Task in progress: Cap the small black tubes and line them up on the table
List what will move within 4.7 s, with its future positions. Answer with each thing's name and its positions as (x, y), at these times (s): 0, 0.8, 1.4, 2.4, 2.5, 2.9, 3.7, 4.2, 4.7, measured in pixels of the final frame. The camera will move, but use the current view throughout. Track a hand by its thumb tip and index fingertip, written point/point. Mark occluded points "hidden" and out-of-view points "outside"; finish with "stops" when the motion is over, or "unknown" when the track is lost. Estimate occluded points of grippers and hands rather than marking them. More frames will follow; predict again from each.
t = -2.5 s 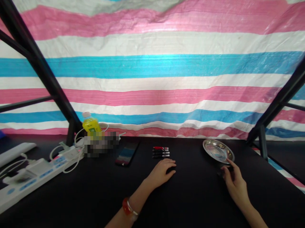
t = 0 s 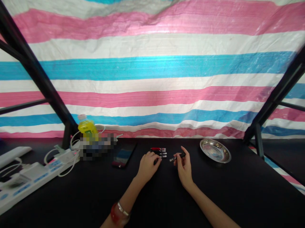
black tube with white label: (177, 157) (159, 160) hidden hidden hidden hidden (158, 160) stops
left hand: (161, 160)/(161, 161) (158, 167)/(156, 163) (156, 158)/(149, 161) (158, 173)/(159, 161) (159, 172)/(159, 162) (160, 170)/(159, 166) (153, 155)/(152, 155) (153, 158)/(151, 158) (152, 158)/(150, 158)
right hand: (178, 155)/(181, 147) (167, 162)/(164, 153) (164, 162)/(159, 157) (167, 156)/(165, 154) (167, 156)/(165, 154) (165, 161)/(162, 158) (166, 160)/(164, 157) (160, 172)/(159, 171) (164, 170)/(162, 169)

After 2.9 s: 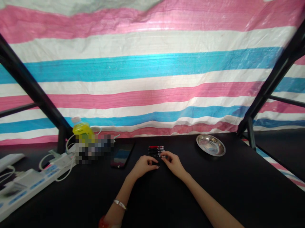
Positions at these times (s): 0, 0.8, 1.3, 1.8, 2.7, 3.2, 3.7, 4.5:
left hand: (158, 167)/(158, 163) (151, 154)/(150, 154) (151, 157)/(149, 156) (150, 156)/(148, 156) (151, 159)/(150, 157) (150, 159)/(150, 158) (149, 155)/(148, 156) (154, 165)/(152, 161)
right hand: (163, 158)/(160, 156) (163, 157)/(162, 155) (159, 170)/(157, 168) (162, 167)/(160, 166) (161, 165)/(160, 164) (165, 161)/(164, 162) (166, 153)/(166, 151) (166, 154)/(165, 153)

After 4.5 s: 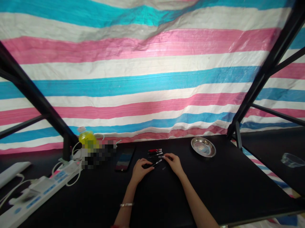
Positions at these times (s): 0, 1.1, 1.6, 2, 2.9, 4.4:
black tube with white label: (158, 158) (167, 147) (168, 147) stops
left hand: (154, 168)/(153, 164) (177, 183)/(176, 178) (183, 185)/(181, 174) (183, 186)/(184, 179) (178, 176)/(181, 176) (161, 166)/(162, 163)
right hand: (164, 157)/(163, 156) (170, 152)/(170, 151) (171, 152)/(171, 151) stops

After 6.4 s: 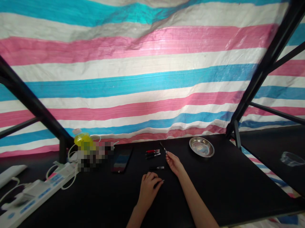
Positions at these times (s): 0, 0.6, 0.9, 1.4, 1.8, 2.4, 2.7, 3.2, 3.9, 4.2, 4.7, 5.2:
black tube with white label: (163, 148) (163, 148) (164, 147) (163, 147) (158, 154) (159, 153) (158, 154) (156, 156) (155, 159) stops
left hand: (161, 181)/(163, 180) (156, 172)/(157, 170) (152, 177)/(152, 173) (155, 175)/(156, 170) (157, 159)/(152, 149) (159, 153)/(156, 148) (157, 153)/(155, 148) (151, 154)/(151, 152) (151, 161)/(151, 159) (151, 160)/(151, 156) (157, 159)/(159, 157) (153, 158)/(154, 160)
right hand: (167, 153)/(167, 152) (167, 153)/(167, 152) (167, 153)/(167, 152) (167, 153)/(167, 152) (164, 156)/(164, 156) (164, 157)/(164, 155) (164, 156)/(162, 155) (166, 154)/(163, 154) (168, 154)/(164, 152) (166, 156)/(165, 152) (159, 161)/(157, 159) (160, 160)/(156, 156)

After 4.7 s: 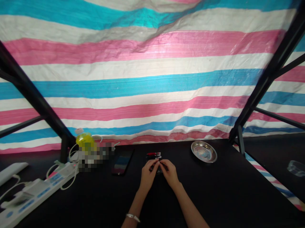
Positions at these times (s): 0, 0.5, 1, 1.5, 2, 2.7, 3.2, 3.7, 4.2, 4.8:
black tube with white label: (154, 158) (154, 158) (154, 158) (154, 158) (154, 158) (154, 158) (154, 158) (154, 159) (159, 157) (160, 156)
left hand: (159, 162)/(160, 160) (155, 161)/(155, 163) (153, 165)/(153, 165) (152, 165)/(152, 164) (151, 164)/(152, 162) (151, 164)/(152, 165) (148, 164)/(147, 159) (150, 165)/(149, 159) (156, 168)/(156, 158) (158, 157)/(158, 152)
right hand: (161, 164)/(158, 162) (161, 164)/(158, 159) (161, 163)/(160, 162) (159, 164)/(159, 165) (163, 160)/(161, 162) (163, 160)/(162, 166) (164, 160)/(161, 158) (162, 161)/(161, 155) (167, 157)/(166, 155) (168, 156)/(169, 155)

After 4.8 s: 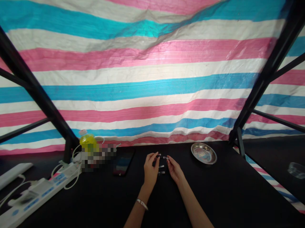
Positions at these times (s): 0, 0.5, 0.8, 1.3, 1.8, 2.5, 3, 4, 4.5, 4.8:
black tube with white label: (161, 157) (161, 156) (161, 157) (157, 160) stops
left hand: (158, 158)/(159, 153) (159, 156)/(159, 153) (159, 156)/(160, 153) (153, 159)/(152, 158) (151, 162)/(152, 160) (159, 165)/(162, 160) (160, 167)/(161, 165) (151, 164)/(152, 164) (151, 165)/(152, 164) (149, 164)/(150, 162)
right hand: (168, 158)/(169, 156) (168, 158)/(169, 156) (169, 158)/(169, 157) (169, 159)/(170, 156) (169, 161)/(169, 156) (163, 164)/(162, 161) (163, 163)/(162, 162) (164, 161)/(165, 159) (162, 163)/(162, 163) (164, 161)/(163, 160)

